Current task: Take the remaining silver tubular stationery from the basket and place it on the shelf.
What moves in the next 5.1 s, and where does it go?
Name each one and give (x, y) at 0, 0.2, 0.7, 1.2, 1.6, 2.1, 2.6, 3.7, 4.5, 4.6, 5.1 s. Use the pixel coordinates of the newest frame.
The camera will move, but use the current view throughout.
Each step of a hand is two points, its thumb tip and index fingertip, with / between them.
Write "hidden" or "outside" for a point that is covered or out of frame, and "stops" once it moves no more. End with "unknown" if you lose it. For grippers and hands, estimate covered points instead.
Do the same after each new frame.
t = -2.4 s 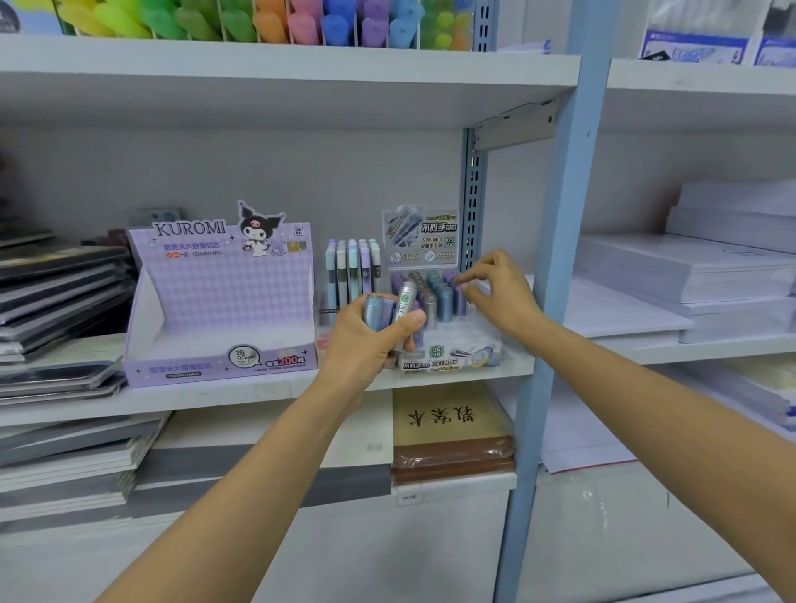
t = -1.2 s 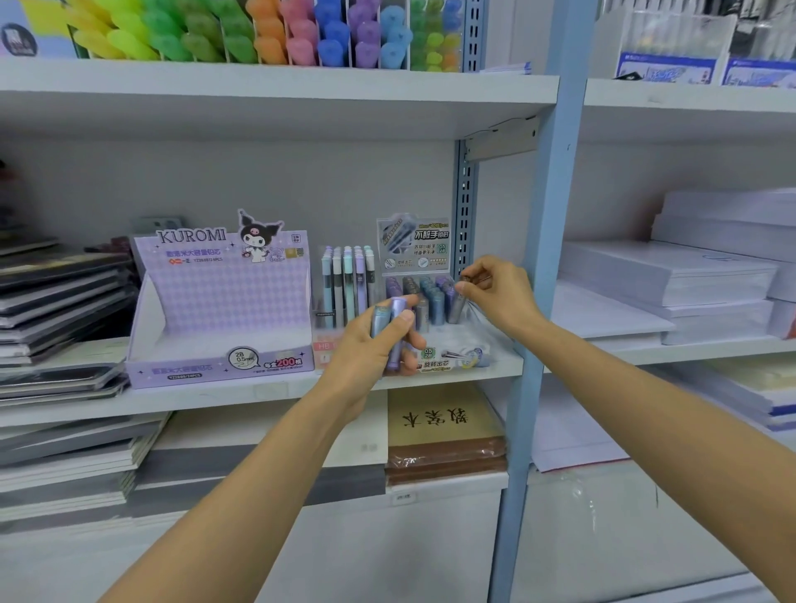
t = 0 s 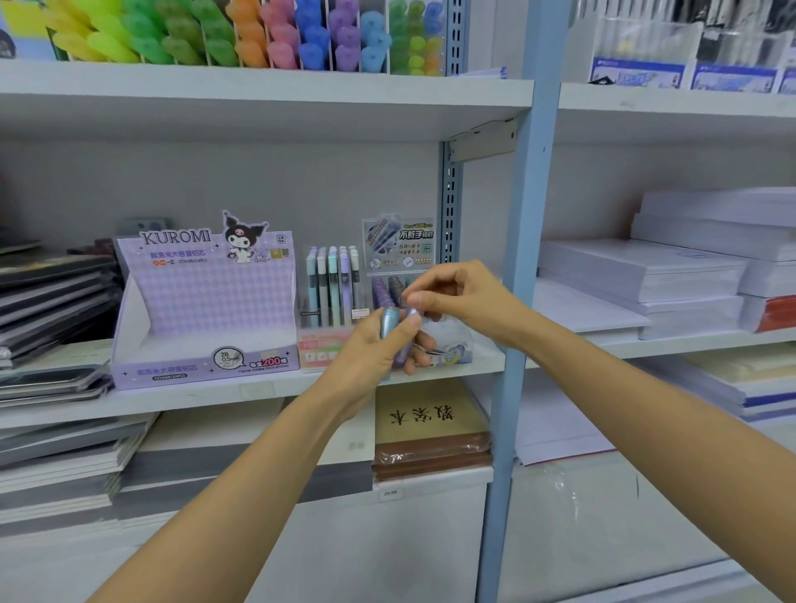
purple lead tube: (405, 336) (414, 293) (422, 335) (451, 298) (450, 306) (444, 311) (444, 311) (444, 311) (444, 311) (444, 311) hidden
blue lead tube: (389, 324) (366, 324) (373, 317) (382, 344) (389, 340) (391, 340) (406, 336) (427, 308) (425, 298) (425, 298) hidden
left hand: (420, 315)/(428, 320) (396, 314)/(404, 319) (417, 312)/(413, 320) (385, 311)/(404, 325) (391, 317)/(407, 322) (404, 342)/(407, 329) (407, 330)/(416, 329) (400, 401)/(410, 344) (398, 589)/(412, 564) outside/(403, 597) outside
right hand: (410, 299)/(404, 298) (438, 277)/(432, 267) (427, 288)/(410, 289) (458, 268)/(451, 267) (449, 279)/(445, 283) (437, 286)/(436, 283) (421, 313)/(404, 300) (432, 298)/(428, 290) (442, 550)/(433, 551) (446, 577)/(439, 575) outside

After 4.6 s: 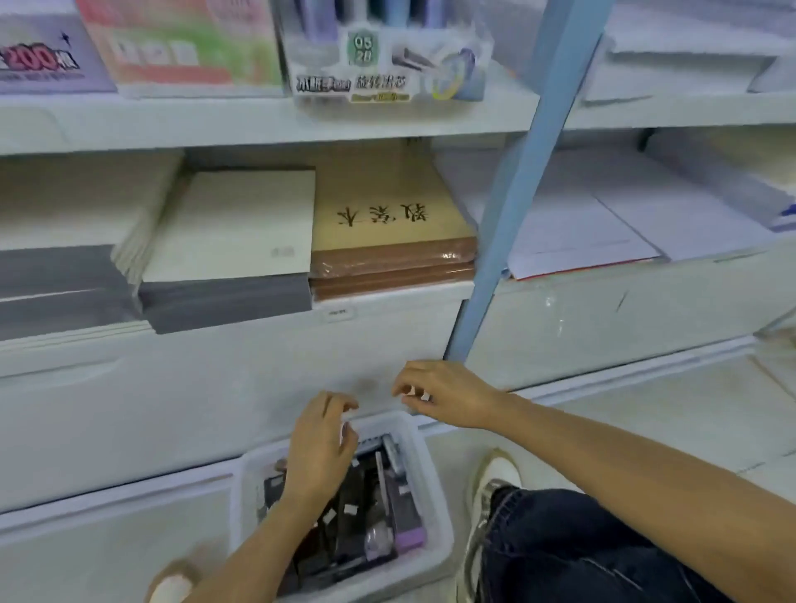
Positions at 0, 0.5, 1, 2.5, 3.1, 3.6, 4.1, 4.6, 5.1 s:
blue lead tube: hidden (367, 449) (363, 457) (217, 506) (222, 508) (232, 501) (237, 492) (236, 495) (252, 449)
silver lead tube: hidden hidden hidden (221, 485) (227, 488) (236, 482) (236, 474) (240, 479) (258, 432)
purple lead tube: hidden hidden hidden (299, 462) (316, 477) (325, 459) (272, 497) (266, 509) (286, 443)
silver lead tube: hidden hidden hidden (311, 474) (318, 482) (323, 490) (287, 479) (310, 474) (296, 423)
left hand: (345, 431)/(357, 410) (360, 463)/(360, 443) (365, 462)/(357, 449) (235, 500)/(240, 507) (240, 496)/(244, 505) (248, 489)/(251, 499) (264, 476)/(260, 485) (261, 480)/(266, 495) (293, 429)/(294, 438)
right hand: (405, 393)/(397, 391) (388, 465)/(382, 445) (378, 471)/(378, 451) (308, 484)/(305, 454) (312, 496)/(301, 485) (322, 474)/(322, 467) (292, 477)/(288, 470) (322, 477)/(324, 470) (314, 435)/(306, 431)

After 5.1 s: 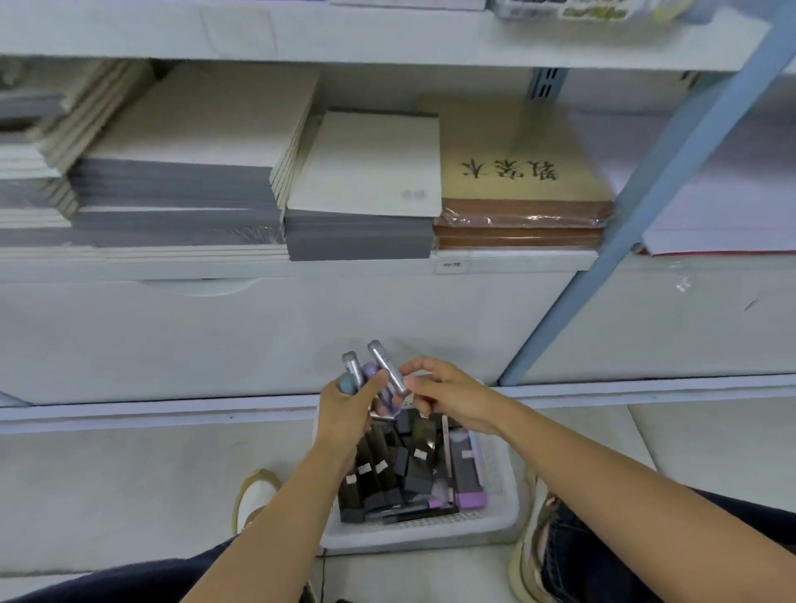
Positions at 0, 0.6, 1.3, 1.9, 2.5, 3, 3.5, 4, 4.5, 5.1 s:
blue lead tube: (347, 384) (389, 246) outside outside outside outside outside outside outside outside
silver lead tube: (353, 369) (409, 225) outside outside outside outside outside outside hidden hidden
purple lead tube: (377, 384) (442, 267) outside outside outside outside outside outside outside outside
silver lead tube: (388, 368) (475, 242) outside outside hidden hidden hidden hidden hidden hidden
left hand: (385, 373)/(384, 382) (469, 243)/(447, 271) outside outside outside outside outside outside outside outside
right hand: (403, 382)/(396, 377) (479, 209)/(455, 178) outside outside outside outside outside outside outside outside

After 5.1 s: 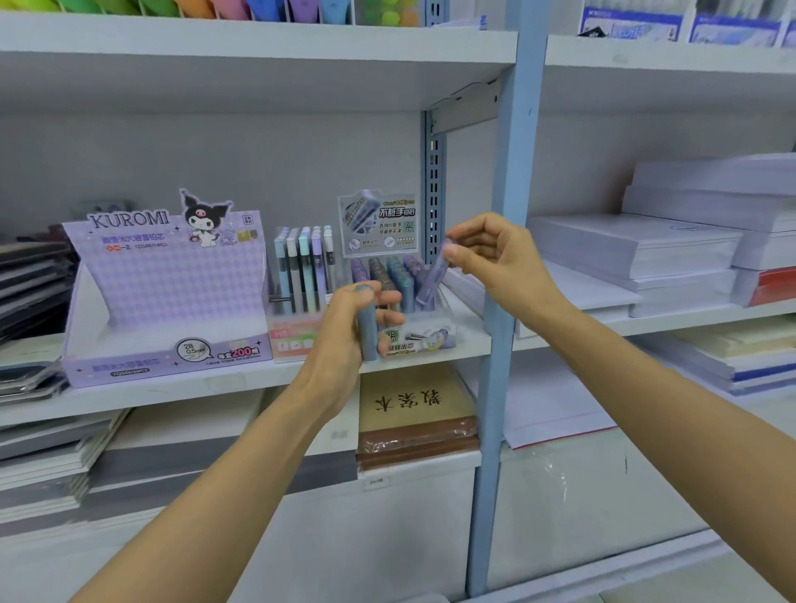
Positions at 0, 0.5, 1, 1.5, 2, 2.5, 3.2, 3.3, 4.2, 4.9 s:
blue lead tube: (367, 324) (377, 323) (385, 324) (409, 297) (418, 296) (412, 301) (412, 301) hidden hidden hidden
purple lead tube: (434, 275) (437, 294) (433, 299) (433, 299) (433, 299) (433, 299) (433, 299) hidden hidden hidden
left hand: (376, 288)/(385, 287) (377, 302)/(395, 290) (387, 321)/(389, 303) (396, 324)/(393, 307) (394, 397)/(400, 336) (386, 397)/(400, 334) outside/(389, 597) outside outside outside
right hand: (444, 251)/(448, 240) (438, 277)/(438, 272) (433, 284)/(430, 277) (417, 277)/(410, 263) (414, 282)/(408, 272) (418, 298)/(410, 278) (419, 573)/(415, 570) outside/(428, 594) outside/(450, 601) outside/(449, 591)

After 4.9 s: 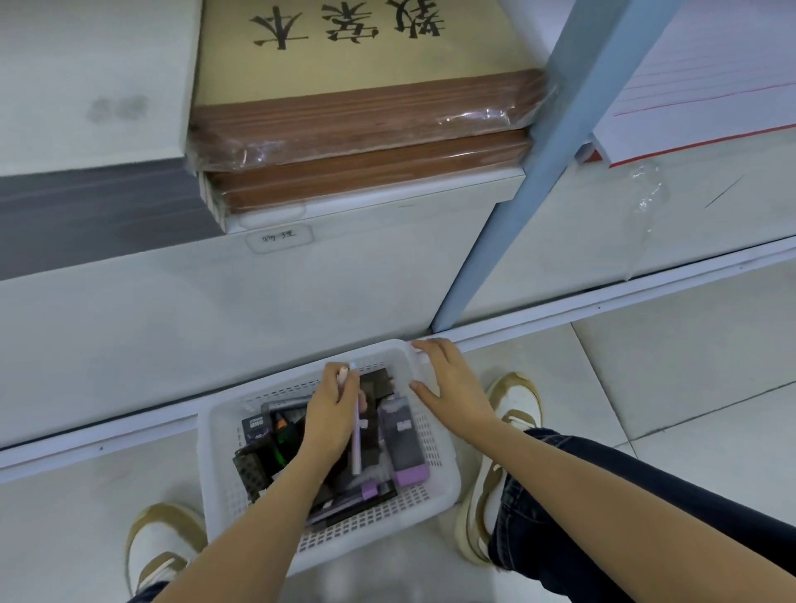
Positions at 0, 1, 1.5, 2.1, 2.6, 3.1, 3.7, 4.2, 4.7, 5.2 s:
silver lead tube: hidden (285, 421) (294, 416) (286, 412) (293, 408) (296, 419) (304, 400) (258, 332) hidden hidden
light blue mechanical pencil: hidden (202, 443) (206, 442) (245, 441) (257, 443) (256, 444) (248, 398) (180, 373) hidden hidden
pale pink mechanical pencil: (356, 429) (181, 447) (185, 452) (228, 445) (242, 444) (236, 433) (227, 415) (148, 479) hidden hidden
left hand: (354, 368)/(357, 380) (218, 437)/(222, 445) (222, 436)/(227, 445) (257, 436)/(256, 439) (263, 440)/(262, 442) (262, 442)/(263, 450) (280, 387)/(282, 400) (243, 359)/(250, 350) unknown
right hand: (411, 378)/(413, 340) (308, 420)/(290, 404) (316, 414)/(296, 405) (310, 418)/(295, 407) (308, 425)/(303, 396) (314, 435)/(303, 414) (292, 422)/(290, 394) (262, 348)/(266, 334) unknown

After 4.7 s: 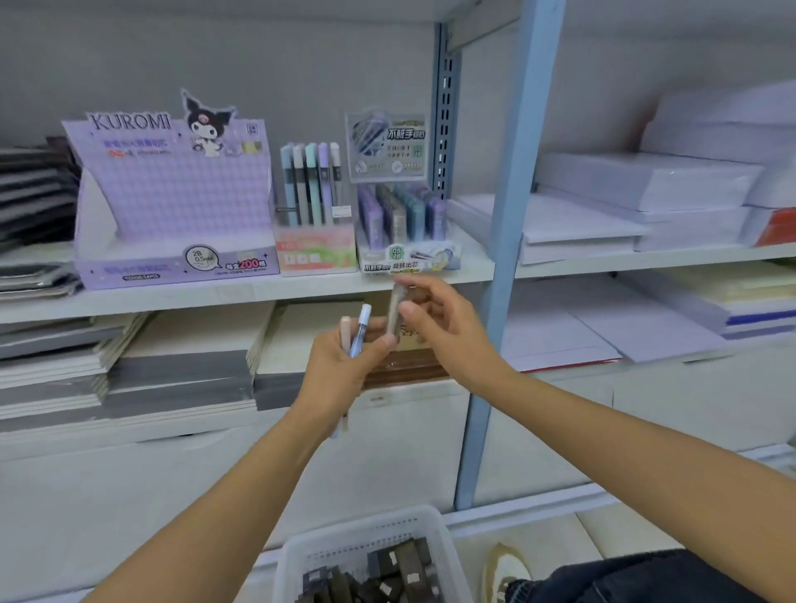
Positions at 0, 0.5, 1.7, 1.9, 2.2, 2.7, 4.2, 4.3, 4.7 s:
silver lead tube: (396, 311) (446, 210) (442, 216) (442, 216) (441, 216) (439, 215) hidden hidden hidden
light blue mechanical pencil: (358, 338) (340, 253) (369, 261) (378, 259) (371, 228) (372, 129) hidden hidden hidden
pale pink mechanical pencil: (345, 373) (344, 331) (364, 331) (366, 330) (332, 278) (271, 237) (292, 165) (303, 151) (280, 193)
left hand: (391, 333)/(387, 322) (370, 252)/(381, 263) (384, 280)/(397, 275) (397, 273)/(407, 285) (356, 237)/(362, 268) (271, 186)/(303, 214) (281, 193)/(293, 202) (262, 193)/(280, 204) (247, 154)/(259, 160)
right hand: (402, 305)/(395, 281) (462, 191)/(457, 174) (440, 205)/(438, 193) (382, 232)/(374, 222) (386, 199)/(377, 198) (402, 86)/(395, 89) (310, 126)/(298, 124) (334, 113)/(322, 113) (312, 194)/(306, 193)

